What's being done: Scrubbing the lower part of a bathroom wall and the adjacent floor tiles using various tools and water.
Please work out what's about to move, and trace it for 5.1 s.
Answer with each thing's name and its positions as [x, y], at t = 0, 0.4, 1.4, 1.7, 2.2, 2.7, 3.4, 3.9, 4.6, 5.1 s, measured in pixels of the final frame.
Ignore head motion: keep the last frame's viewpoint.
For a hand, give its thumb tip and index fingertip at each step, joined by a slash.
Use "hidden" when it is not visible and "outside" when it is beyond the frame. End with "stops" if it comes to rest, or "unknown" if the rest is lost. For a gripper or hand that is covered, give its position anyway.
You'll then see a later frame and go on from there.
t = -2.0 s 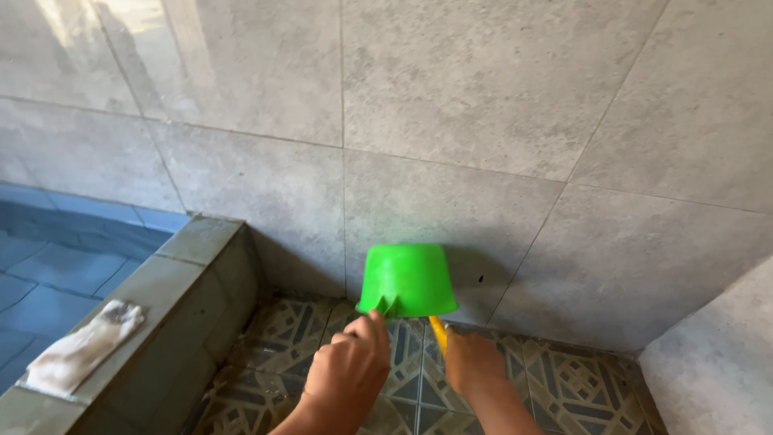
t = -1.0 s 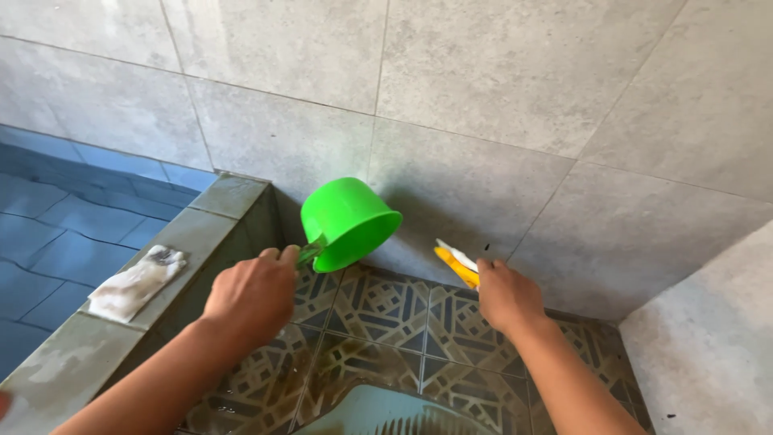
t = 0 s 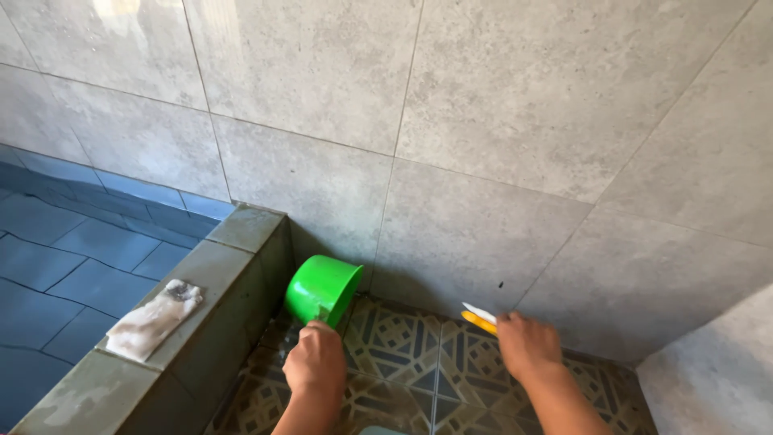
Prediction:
green plastic water dipper: [322, 291] [336, 289] [109, 290] [128, 276] [278, 217] [396, 319] [333, 304] [403, 321] [429, 274] [225, 212]
yellow hand squeegee: [481, 323] [504, 317] [322, 281] [322, 270] [403, 277] [527, 351] [509, 366] [460, 377] [448, 339] [374, 288]
small white scrub brush: [481, 313] [503, 305] [318, 271] [320, 255] [409, 264] [531, 340] [516, 353] [470, 365] [450, 328] [373, 273]
left hand: [327, 351]/[310, 341] [301, 349]/[292, 345] [110, 327]/[114, 331] [83, 321]/[84, 335] [199, 262]/[198, 282] [366, 341]/[363, 359] [324, 321]/[316, 333] [384, 343]/[374, 342] [398, 330]/[391, 313] [203, 265]/[216, 282]
right hand: [510, 333]/[507, 329] [535, 331]/[531, 322] [349, 281]/[347, 274] [339, 281]/[344, 269] [418, 289]/[425, 280] [539, 372]/[539, 361] [521, 383]/[524, 374] [474, 384]/[482, 382] [467, 353]/[468, 351] [391, 300]/[396, 290]

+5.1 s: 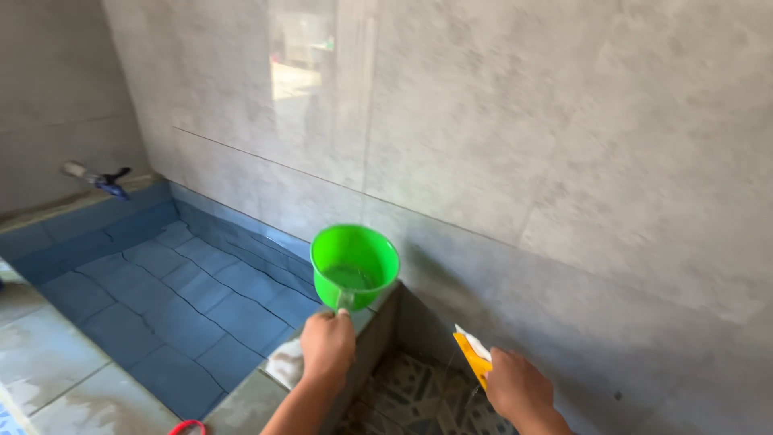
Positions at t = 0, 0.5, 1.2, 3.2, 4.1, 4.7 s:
green plastic water dipper: [354, 267] [346, 278] [332, 279] stops
yellow hand squeegee: [475, 361] [472, 381] [491, 414] outside outside [533, 434]
small white scrub brush: [476, 346] [479, 358] [517, 399] [496, 421] [474, 419] [465, 429]
left hand: [342, 309]/[347, 326] [334, 311]/[327, 333] [505, 432]/outside outside outside outside
right hand: [492, 378]/[497, 368] [486, 391]/[500, 385] [522, 420]/[523, 431] outside outside outside

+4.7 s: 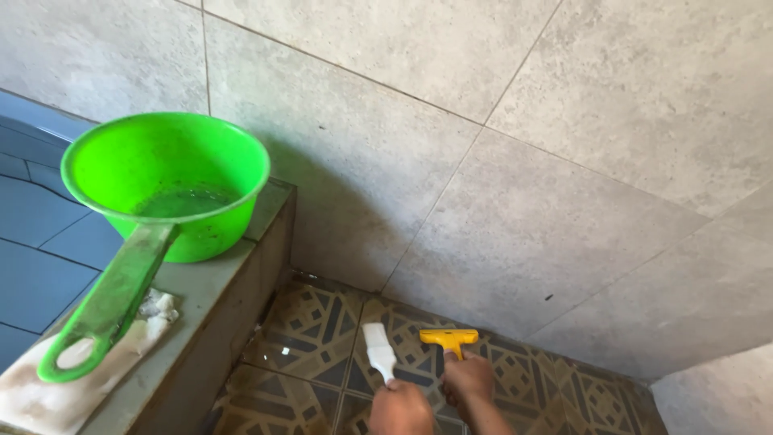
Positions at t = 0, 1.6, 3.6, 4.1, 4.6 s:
small white scrub brush: [380, 354] [407, 357] [404, 357] [407, 360] [411, 363]
left hand: [389, 378]/[395, 388] [421, 380]/[420, 390] [413, 383]/[417, 396] unknown
right hand: [449, 349]/[444, 363] [450, 337]/[448, 351] [455, 346]/[455, 368] [449, 350]/[452, 377] [455, 344]/[459, 375]

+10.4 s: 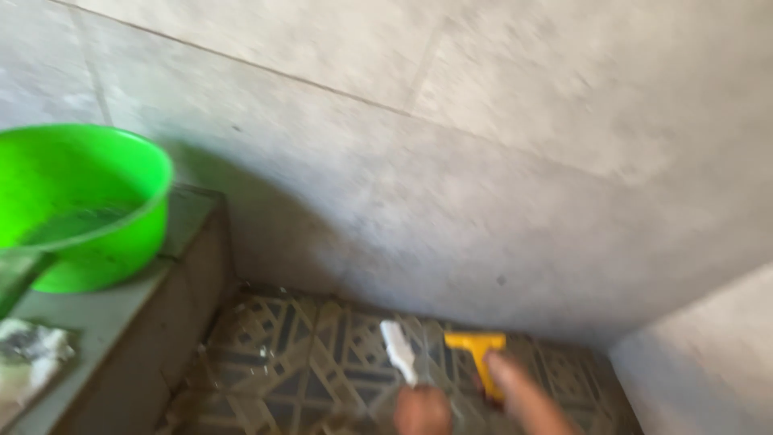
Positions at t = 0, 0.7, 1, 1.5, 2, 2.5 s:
yellow hand squeegee: [478, 349] [495, 351] [475, 346] [493, 363] [460, 349] [411, 337]
small white scrub brush: [362, 361] [382, 363] [395, 355] [328, 374] [346, 367] [345, 363]
right hand: [490, 352]/[481, 369] [497, 372]/[505, 382] [474, 367]/[475, 394] [492, 385]/[499, 363] [455, 356]/[453, 365] [412, 343]/[411, 353]

